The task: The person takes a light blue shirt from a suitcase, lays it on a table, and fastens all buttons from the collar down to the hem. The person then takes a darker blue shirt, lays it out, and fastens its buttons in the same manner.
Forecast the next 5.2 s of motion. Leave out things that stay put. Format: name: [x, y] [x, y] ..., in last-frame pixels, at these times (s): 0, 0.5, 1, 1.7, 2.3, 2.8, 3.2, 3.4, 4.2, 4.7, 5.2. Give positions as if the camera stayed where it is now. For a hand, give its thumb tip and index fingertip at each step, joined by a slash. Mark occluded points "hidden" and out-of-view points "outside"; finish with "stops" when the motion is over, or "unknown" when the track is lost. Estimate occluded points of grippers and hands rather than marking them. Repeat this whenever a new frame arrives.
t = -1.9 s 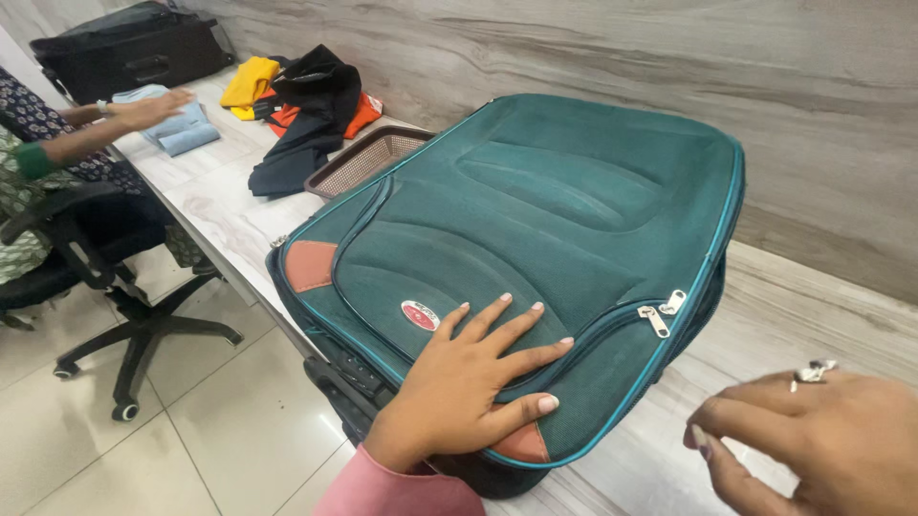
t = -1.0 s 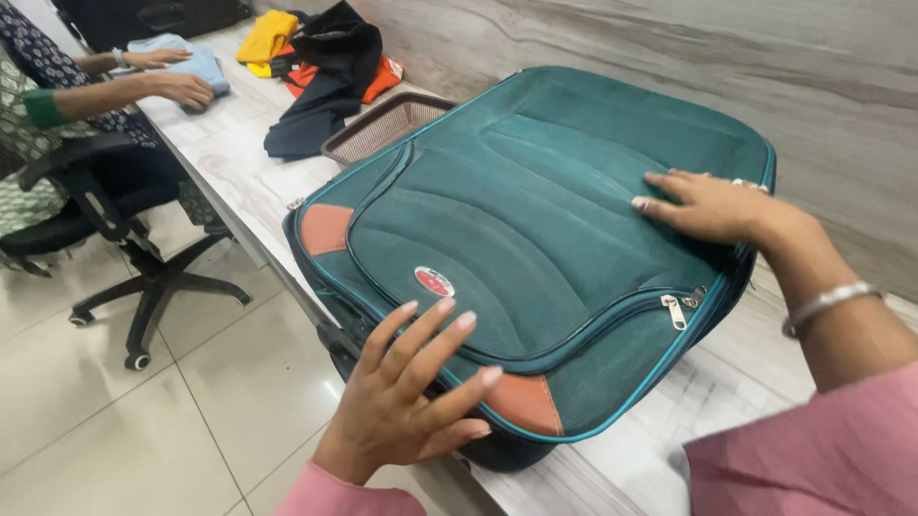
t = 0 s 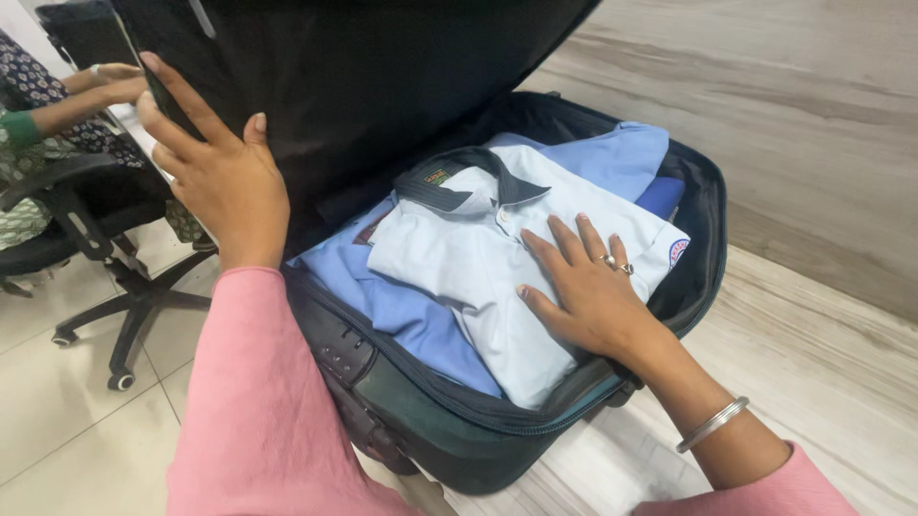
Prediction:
teal suitcase: [495, 280] [504, 284] [560, 251] stops
light blue shirt with dark collar: [516, 265] [516, 265] [516, 265] [515, 233] outside outside outside outside hidden outside hidden
left hand: [266, 133]/[155, 83] [300, 206]/[208, 143] [524, 266]/[489, 185] [520, 222]/[519, 221] outside outside outside outside outside outside/[911, 307] [901, 150]/[827, 98]
right hand: [525, 294]/[525, 234] [516, 299]/[523, 235] [528, 276]/[542, 204] [665, 363]/[655, 310] outside outside outside outside unknown

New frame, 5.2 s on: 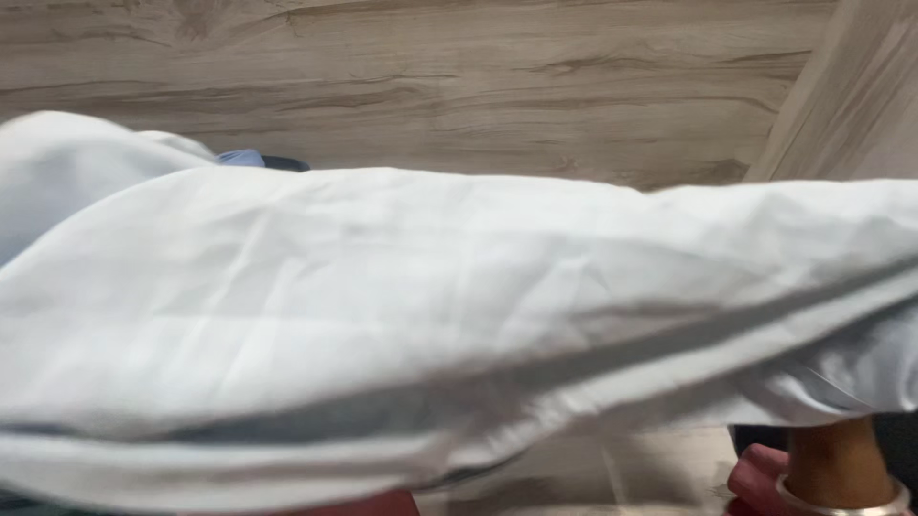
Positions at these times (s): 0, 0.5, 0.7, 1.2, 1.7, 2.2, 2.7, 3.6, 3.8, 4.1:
light blue shirt with dark collar: [445, 315] [516, 281] [500, 337] [500, 337] [497, 351] [496, 316] [499, 311] [493, 351] [495, 350] [493, 343]
left hand: [207, 135]/[180, 111] [350, 122]/[279, 79] [432, 218]/[421, 184] [447, 430]/[450, 383] [490, 278]/[491, 272] [482, 290]/[483, 274] [488, 256]/[483, 254] [489, 293]/[493, 298] [488, 292]/[494, 300] [482, 284]/[488, 289]
right hand: [848, 180]/[899, 76] [655, 129]/[731, 28] [597, 217]/[625, 162] [524, 385]/[520, 347] [520, 463]/[507, 405] [491, 284]/[494, 264] [498, 275]/[495, 268] [501, 291]/[496, 284] [500, 290]/[499, 283] [487, 298]/[497, 287]

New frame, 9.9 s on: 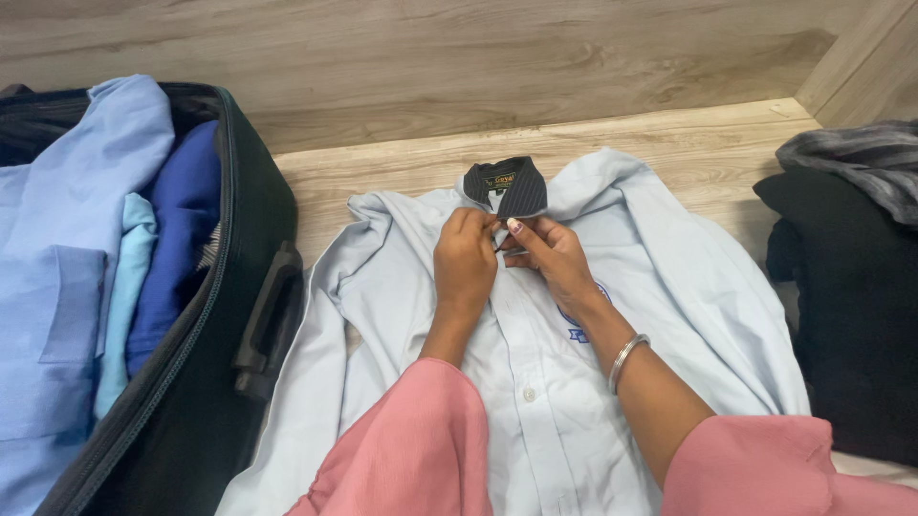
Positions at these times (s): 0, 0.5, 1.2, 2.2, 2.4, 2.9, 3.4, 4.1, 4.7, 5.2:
left hand: [488, 225]/[489, 219] [495, 230]/[491, 221] [497, 239]/[489, 224] [497, 220]/[497, 216] [495, 224]/[498, 222] [496, 226]/[498, 224] [507, 226]/[518, 228] [518, 226]/[517, 225] [498, 223]/[502, 224] [518, 221]/[517, 221]
right hand: [518, 228]/[506, 229] [508, 241]/[510, 224] [511, 244]/[509, 220] [509, 234]/[515, 219] [505, 236]/[519, 218] [507, 239]/[518, 230] [517, 230]/[529, 222] [531, 226]/[531, 229] [510, 228]/[515, 222] [530, 221]/[527, 224]

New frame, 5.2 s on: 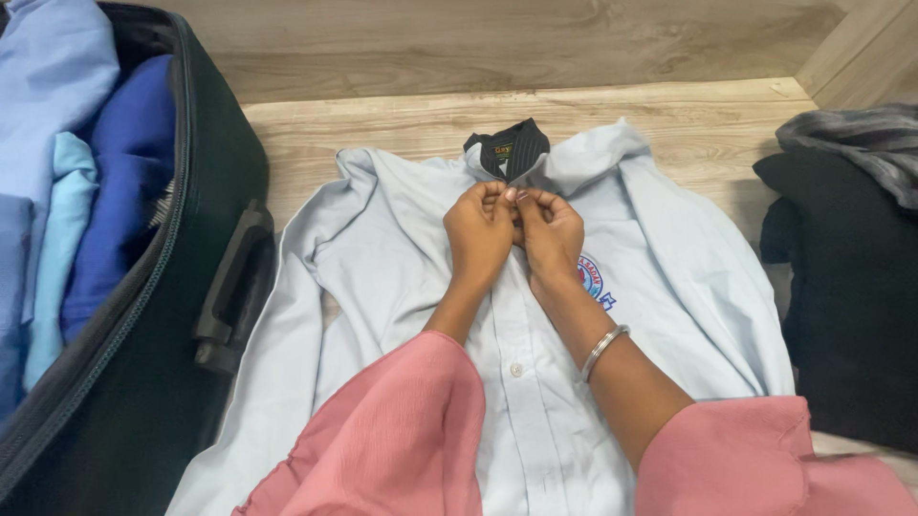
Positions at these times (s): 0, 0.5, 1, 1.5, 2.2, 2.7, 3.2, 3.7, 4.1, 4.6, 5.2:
left hand: [509, 189]/[508, 189] [506, 200]/[512, 189] [510, 193]/[504, 184] [508, 196]/[502, 169] [514, 199]/[523, 178] [412, 153]/[388, 114] [494, 219]/[481, 201] [485, 201]/[477, 196] [485, 200]/[485, 187] [491, 196]/[490, 194] [482, 194]/[483, 194]
right hand: [521, 190]/[517, 193] [523, 191]/[521, 188] [523, 195]/[513, 191] [519, 194]/[510, 186] [536, 186]/[537, 193] [629, 151]/[629, 147] [518, 196]/[506, 191] [489, 212]/[496, 200] [495, 205]/[498, 203] [505, 202]/[502, 203] [496, 207]/[505, 205]

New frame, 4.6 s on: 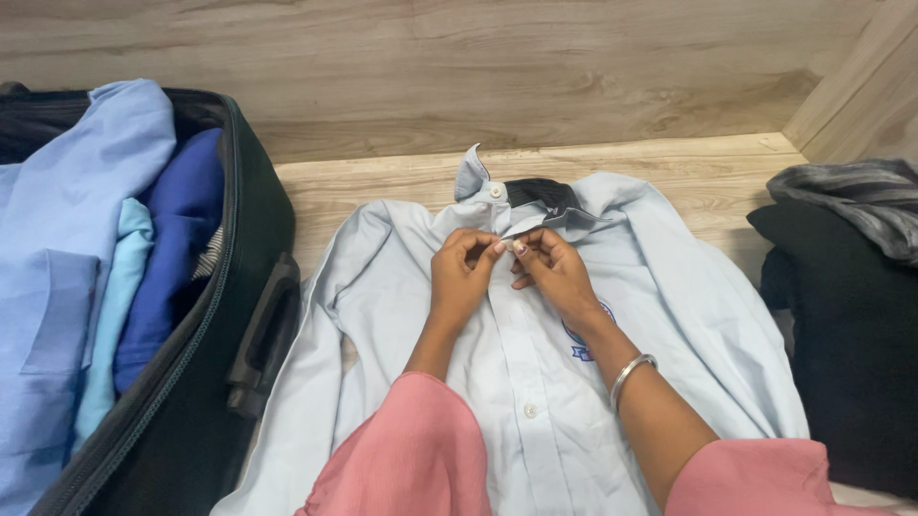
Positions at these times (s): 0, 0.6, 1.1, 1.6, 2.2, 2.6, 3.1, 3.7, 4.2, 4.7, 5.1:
left hand: [502, 242]/[501, 241] [493, 240]/[494, 240] [499, 242]/[500, 243] [504, 248]/[503, 249] [523, 273]/[525, 260] [504, 246]/[504, 243] [504, 246]/[505, 243] [507, 255]/[512, 247] [514, 254]/[512, 245] [514, 255]/[507, 243] [519, 256]/[520, 230]

